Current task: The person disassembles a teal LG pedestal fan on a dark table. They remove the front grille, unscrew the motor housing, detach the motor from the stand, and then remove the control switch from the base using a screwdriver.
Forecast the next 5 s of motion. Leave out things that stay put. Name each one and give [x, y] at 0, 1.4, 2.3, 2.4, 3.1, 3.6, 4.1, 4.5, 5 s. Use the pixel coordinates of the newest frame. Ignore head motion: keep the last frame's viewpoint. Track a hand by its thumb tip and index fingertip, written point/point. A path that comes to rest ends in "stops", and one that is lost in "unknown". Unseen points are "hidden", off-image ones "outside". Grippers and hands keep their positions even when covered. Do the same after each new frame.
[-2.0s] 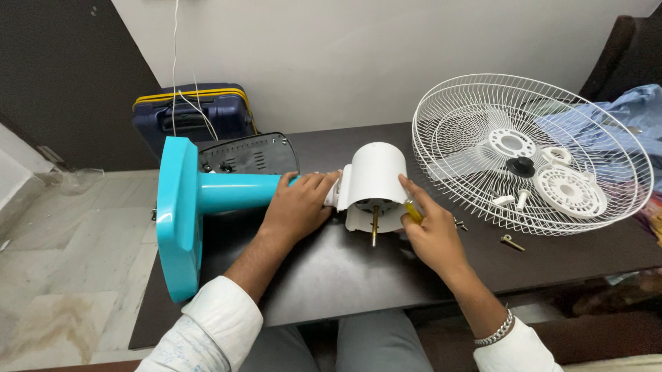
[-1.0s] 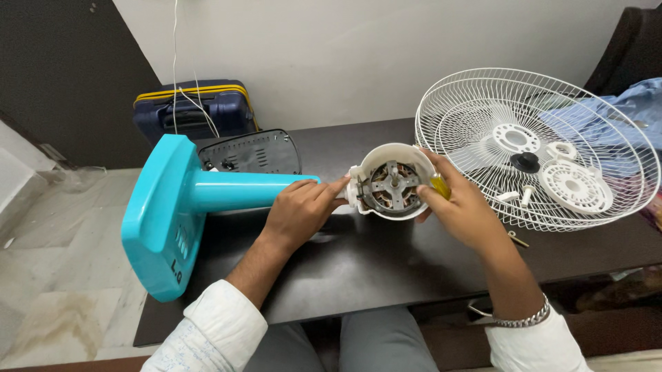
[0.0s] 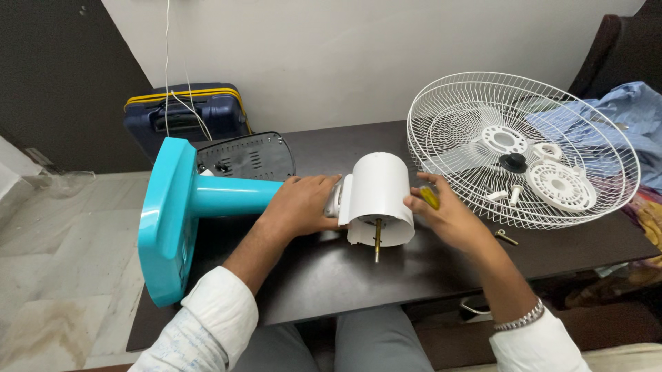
teal fan stand with base: [188, 211] [174, 204] [171, 204] [174, 207] [189, 209] stops
white motor cover: [379, 194] [382, 177] [446, 90] [469, 84] [540, 77] [523, 92] [456, 121] [465, 128] [466, 108]
yellow screwdriver: [428, 196] [417, 165] [504, 90] [529, 88] [607, 93] [584, 88] [533, 95] [532, 91] [505, 91]
left hand: [346, 224]/[340, 176] [343, 226]/[339, 190] [339, 230]/[343, 187] [339, 230]/[342, 188] [343, 252]/[348, 189] [347, 189]/[358, 172] [357, 194]/[360, 179] [356, 194]/[358, 179] [345, 194]/[349, 178]
right hand: [404, 198]/[421, 177] [395, 163]/[407, 148] [438, 104]/[515, 43] [464, 101]/[545, 40] [558, 96]/[628, 43] [519, 100]/[589, 65] [509, 97]/[538, 81] [481, 109]/[521, 85] [455, 114]/[496, 71]

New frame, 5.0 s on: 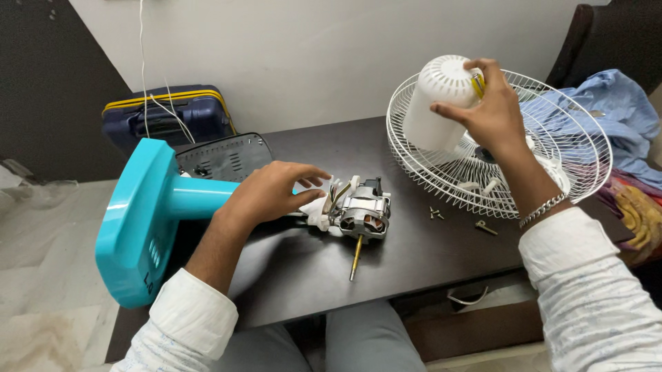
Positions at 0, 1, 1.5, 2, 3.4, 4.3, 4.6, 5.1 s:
teal fan stand with base: [162, 212] [162, 212] [162, 212] [162, 212] [179, 197] [172, 202] stops
yellow screwdriver: [478, 86] [445, 213] [421, 207] [401, 205] stops
left hand: [323, 194]/[327, 178] [263, 220]/[257, 211] [267, 233]/[253, 238] [259, 228]/[248, 235] [256, 170]/[245, 177] stops
right hand: [429, 110]/[468, 66] [436, 193]/[440, 194] [415, 217]/[416, 196] [411, 208]/[415, 198] [284, 212]/[293, 180] stops

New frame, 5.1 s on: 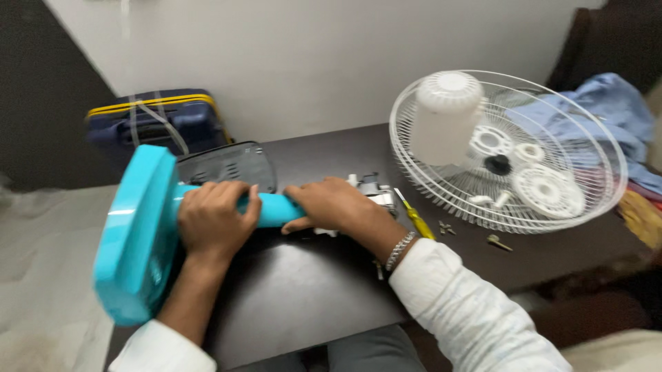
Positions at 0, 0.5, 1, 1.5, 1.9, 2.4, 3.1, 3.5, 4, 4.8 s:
teal fan stand with base: [163, 225] [176, 220] [178, 221] [184, 220] [184, 220] [184, 221] [190, 223] [198, 221] [201, 224] [227, 248]
metal fan motor with shaft: [376, 197] [376, 197] [376, 197] [376, 197] [369, 205] [370, 207] [351, 173] [345, 162] [336, 167] [346, 157]
black switch with white buttons: [118, 236] [118, 236] [118, 236] [118, 236] [118, 236] [125, 240] [130, 286] [155, 318] stops
left hand: [255, 189]/[245, 192] [258, 189]/[248, 195] [261, 223]/[258, 213] [19, 185]/[19, 176] [136, 212]/[141, 203] [147, 229]/[148, 215] [144, 262]/[142, 251] [138, 233]/[137, 220] [160, 213]/[158, 166] [177, 201]/[185, 185]
right hand: [285, 233]/[294, 198] [287, 235]/[296, 199] [287, 237]/[297, 201] [289, 230]/[292, 184] [360, 245]/[358, 186] [370, 240]/[347, 194] [369, 194]/[336, 166] [366, 176]/[331, 151] [341, 200]/[328, 163] [351, 185]/[336, 164]

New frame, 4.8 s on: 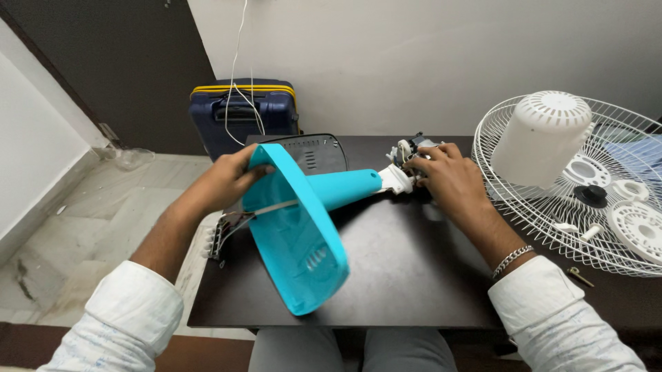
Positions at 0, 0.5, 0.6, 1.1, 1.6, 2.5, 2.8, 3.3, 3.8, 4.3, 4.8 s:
teal fan stand with base: [305, 217] [340, 238] [342, 240] [334, 233] [334, 233] [393, 230] stops
metal fan motor with shaft: [421, 156] [418, 147] [414, 148] [411, 143] [424, 143] stops
black switch with white buttons: [215, 242] [215, 242] [215, 242] [215, 242] [215, 242] [215, 242] [215, 242] [304, 326] [356, 294] [377, 268] [365, 288]
white knotted power cord: hidden hidden hidden [211, 235] [213, 235] [242, 269] [240, 279] [214, 287] [214, 287] [214, 287] [250, 293]
left hand: [267, 170]/[275, 157] [286, 203]/[279, 192] [286, 206]/[281, 196] [191, 230]/[205, 201] [215, 250]/[227, 247] [234, 277]/[236, 274] [238, 289]/[253, 251] [299, 332]/[313, 304] [351, 310]/[349, 281] [376, 285]/[363, 255] [256, 308]/[263, 274]
right hand: [421, 184]/[410, 162] [431, 165]/[419, 163] [429, 164]/[418, 162] [410, 169]/[402, 148] [372, 270]/[358, 200] [461, 218]/[441, 179] [453, 228]/[461, 170] [394, 303]/[395, 285] [380, 343]/[383, 287] [370, 300]/[387, 255] [360, 308]/[368, 267]

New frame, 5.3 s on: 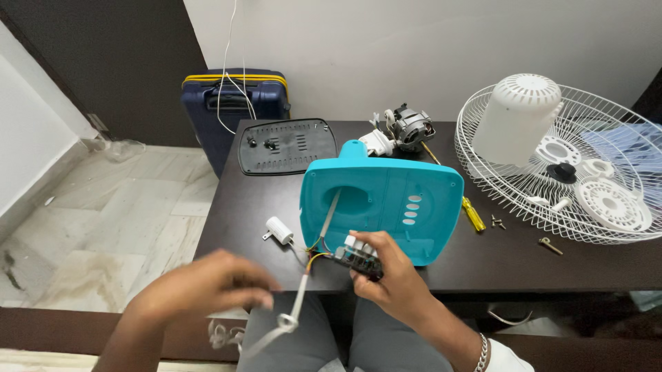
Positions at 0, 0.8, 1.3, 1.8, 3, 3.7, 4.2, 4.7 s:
teal fan stand with base: [379, 205] [379, 205] [379, 205] [379, 205] [376, 193] stops
black switch with white buttons: [360, 257] [403, 237] [412, 227] [411, 219] [412, 209] [408, 207] stops
white knotted power cord: [287, 322] [332, 300] [346, 297] [345, 284] [353, 275] stops
left hand: [269, 307]/[277, 290] [331, 261]/[334, 231] [399, 228]/[402, 214] [408, 210]/[418, 194] [406, 201]/[424, 181] [406, 234]/[419, 184] stops
right hand: [356, 275]/[350, 233] [396, 253]/[409, 222] [408, 245]/[423, 219] [411, 242]/[420, 225] [425, 221]/[453, 192] [426, 217]/[435, 202] [505, 229]/[509, 219] [470, 219]/[475, 210]

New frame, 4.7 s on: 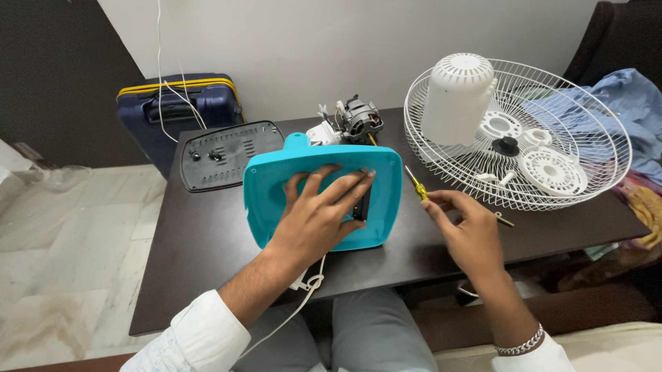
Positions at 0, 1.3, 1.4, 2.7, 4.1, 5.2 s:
black vented base plate: [232, 155] [232, 155] [228, 157] [193, 221] [196, 225] [196, 225]
left hand: [361, 229]/[371, 180] [196, 191]/[197, 172] [194, 195]/[196, 182] [239, 240]/[230, 239] [182, 187]/[183, 174] [354, 209]/[353, 195]
right hand: [424, 206]/[429, 197] [361, 204]/[374, 197] [361, 204]/[374, 197] [360, 201]/[374, 193] [366, 202]/[379, 192] [360, 209]/[377, 187]

